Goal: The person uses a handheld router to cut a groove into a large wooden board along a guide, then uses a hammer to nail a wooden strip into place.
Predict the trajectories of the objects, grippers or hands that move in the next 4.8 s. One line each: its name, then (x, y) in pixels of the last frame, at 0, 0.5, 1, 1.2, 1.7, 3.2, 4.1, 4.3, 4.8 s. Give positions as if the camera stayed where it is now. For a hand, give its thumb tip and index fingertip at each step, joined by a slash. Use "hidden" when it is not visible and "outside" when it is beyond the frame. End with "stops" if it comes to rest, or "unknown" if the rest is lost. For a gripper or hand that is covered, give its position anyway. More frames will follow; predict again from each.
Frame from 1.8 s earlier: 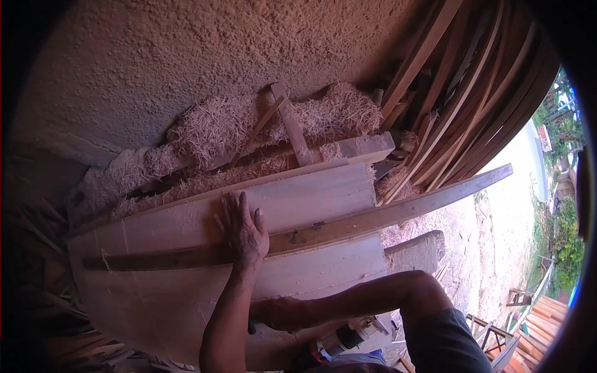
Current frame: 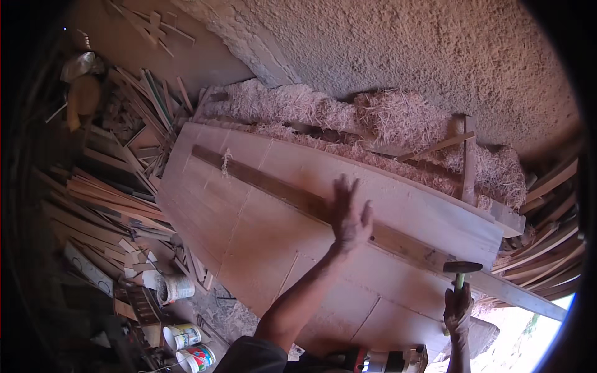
green-handled hammer: (461, 278) (432, 294) (431, 295) (432, 292) (288, 161) (327, 256) (344, 287) stops
black and red corded handheld router: (384, 361) (384, 361) (384, 361) (384, 361) (384, 361) (384, 361) (370, 348) (373, 347) (372, 357)
left hand: (371, 203)/(356, 180) (300, 190)/(264, 190) (298, 191)/(265, 190) (299, 191)/(267, 190) (306, 186)/(277, 183) (303, 181)/(281, 176) (339, 353)/(327, 345) (344, 361)/(336, 355) outside/(351, 348)
right hand: (451, 291)/(457, 278) (432, 309)/(437, 299) (432, 308)/(435, 305) (430, 306)/(433, 303) (317, 189)/(308, 163) (341, 270)/(340, 259) (397, 369)/(392, 352) (397, 367)/(390, 350) (404, 366)/(399, 347)

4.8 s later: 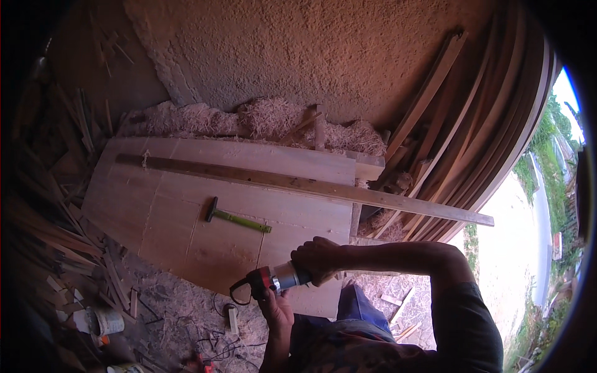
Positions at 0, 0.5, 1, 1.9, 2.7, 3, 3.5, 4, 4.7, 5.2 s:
black and red corded handheld router: (282, 277) (364, 164) (384, 136) (371, 158) (364, 156) (359, 165) (348, 161) (329, 161) (306, 153) (290, 150)
left hand: (266, 295)/(260, 275) (346, 166)/(320, 145) (376, 128)/(359, 121) (283, 189)/(262, 189) (284, 190)/(264, 189) (285, 190)/(264, 190) (285, 190)/(265, 189) (286, 190)/(265, 189) stops
right hand: (316, 278)/(300, 260) (354, 198)/(338, 167) (371, 173)/(356, 145) (373, 160)/(355, 166) (371, 149)/(355, 156) (361, 162)/(344, 167) (348, 191)/(334, 183) (332, 191)/(314, 173) (309, 180)/(292, 162) (295, 179)/(279, 159)

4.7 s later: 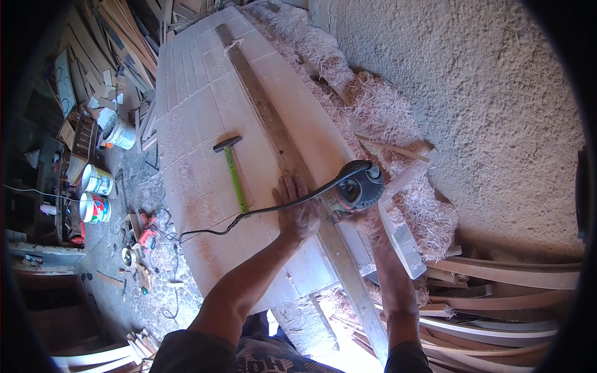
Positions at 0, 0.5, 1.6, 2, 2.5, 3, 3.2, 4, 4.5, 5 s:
black and red corded handheld router: (354, 190) (345, 171) (322, 131) (314, 118) (310, 107) (306, 102) (304, 96) (290, 74) (280, 60) (271, 50)
left hand: (313, 197)/(295, 175) (314, 199)/(297, 177) (318, 202)/(297, 179) (321, 203)/(298, 180) (304, 192)/(288, 168) (263, 113)/(252, 100) stops
right hand: (336, 213)/(343, 178) (326, 197)/(333, 161) (311, 162)/(320, 129) (303, 146)/(312, 114) (294, 137)/(304, 108) (293, 131)/(300, 102) (288, 126)/(300, 97) (280, 102)/(286, 75) (271, 88)/(277, 63) (262, 75)/(270, 54)

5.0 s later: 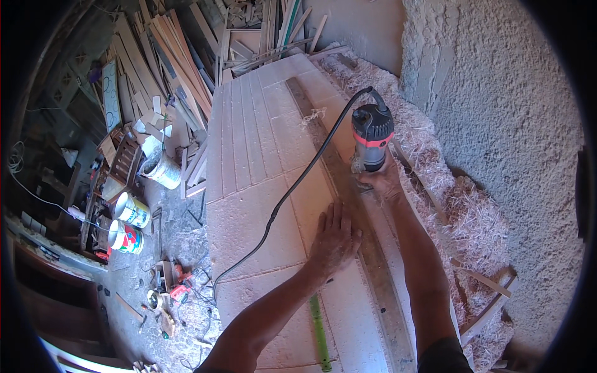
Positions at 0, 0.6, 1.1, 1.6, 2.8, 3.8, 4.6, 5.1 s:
black and red corded handheld router: (371, 139) (359, 120) (354, 114) (352, 112) (351, 110) (374, 143) (427, 253) (444, 300)
left hand: (357, 231)/(345, 208) (358, 232)/(345, 209) (358, 233)/(345, 210) (358, 232)/(344, 209) (360, 234)/(344, 209) (365, 234)/(345, 208) (360, 227)/(342, 204) (366, 251)/(351, 224)
right hand: (358, 176)/(368, 144) (348, 155)/(357, 128) (346, 150)/(351, 122) (344, 147)/(351, 121) (342, 144)/(351, 119) (359, 181)/(367, 147) (406, 278)/(412, 251) (427, 313)/(423, 295)

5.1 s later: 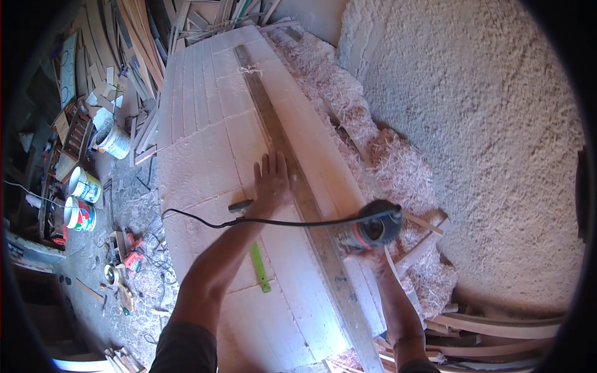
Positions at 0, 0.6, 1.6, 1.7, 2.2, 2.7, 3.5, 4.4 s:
black and red corded handheld router: (371, 228) (377, 253) (413, 354) (411, 349) outside outside outside (153, 331)
left hand: (294, 183)/(280, 160) (316, 245)/(306, 222) (316, 233)/(304, 212) (318, 232)/(307, 211) outside/(341, 349) (235, 372)/(241, 351) (137, 306)/(147, 309) (164, 331)/(173, 328)
right hand: (356, 239)/(351, 224) (347, 269)/(357, 237) (382, 352)/(397, 337) (384, 350)/(397, 333) outside/(380, 361) outside outside (172, 337)/(176, 327)

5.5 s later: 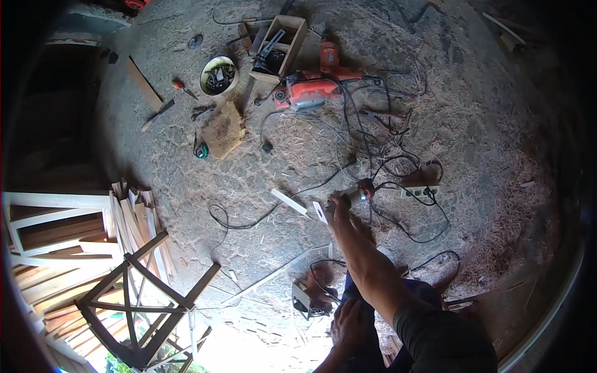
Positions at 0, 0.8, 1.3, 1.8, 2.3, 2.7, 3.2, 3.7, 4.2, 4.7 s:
black and red corded handheld router: (353, 196) (337, 201) (337, 201) hidden hidden hidden hidden hidden hidden hidden
left hand: (366, 313)/(358, 302) (355, 297)/(350, 287) (508, 315)/(525, 299) (495, 342)/(526, 320) (491, 349)/(523, 332) (494, 354)/(523, 333) (490, 349)/(522, 330) (491, 347)/(523, 326) (493, 352)/(524, 332) (498, 357)/(526, 337)
right hand: (331, 195)/(333, 194) (353, 256)/(364, 233) (518, 349)/(525, 340) outside/(497, 372) outside/(482, 370) outside outside outside outside/(496, 371) outside/(495, 372)

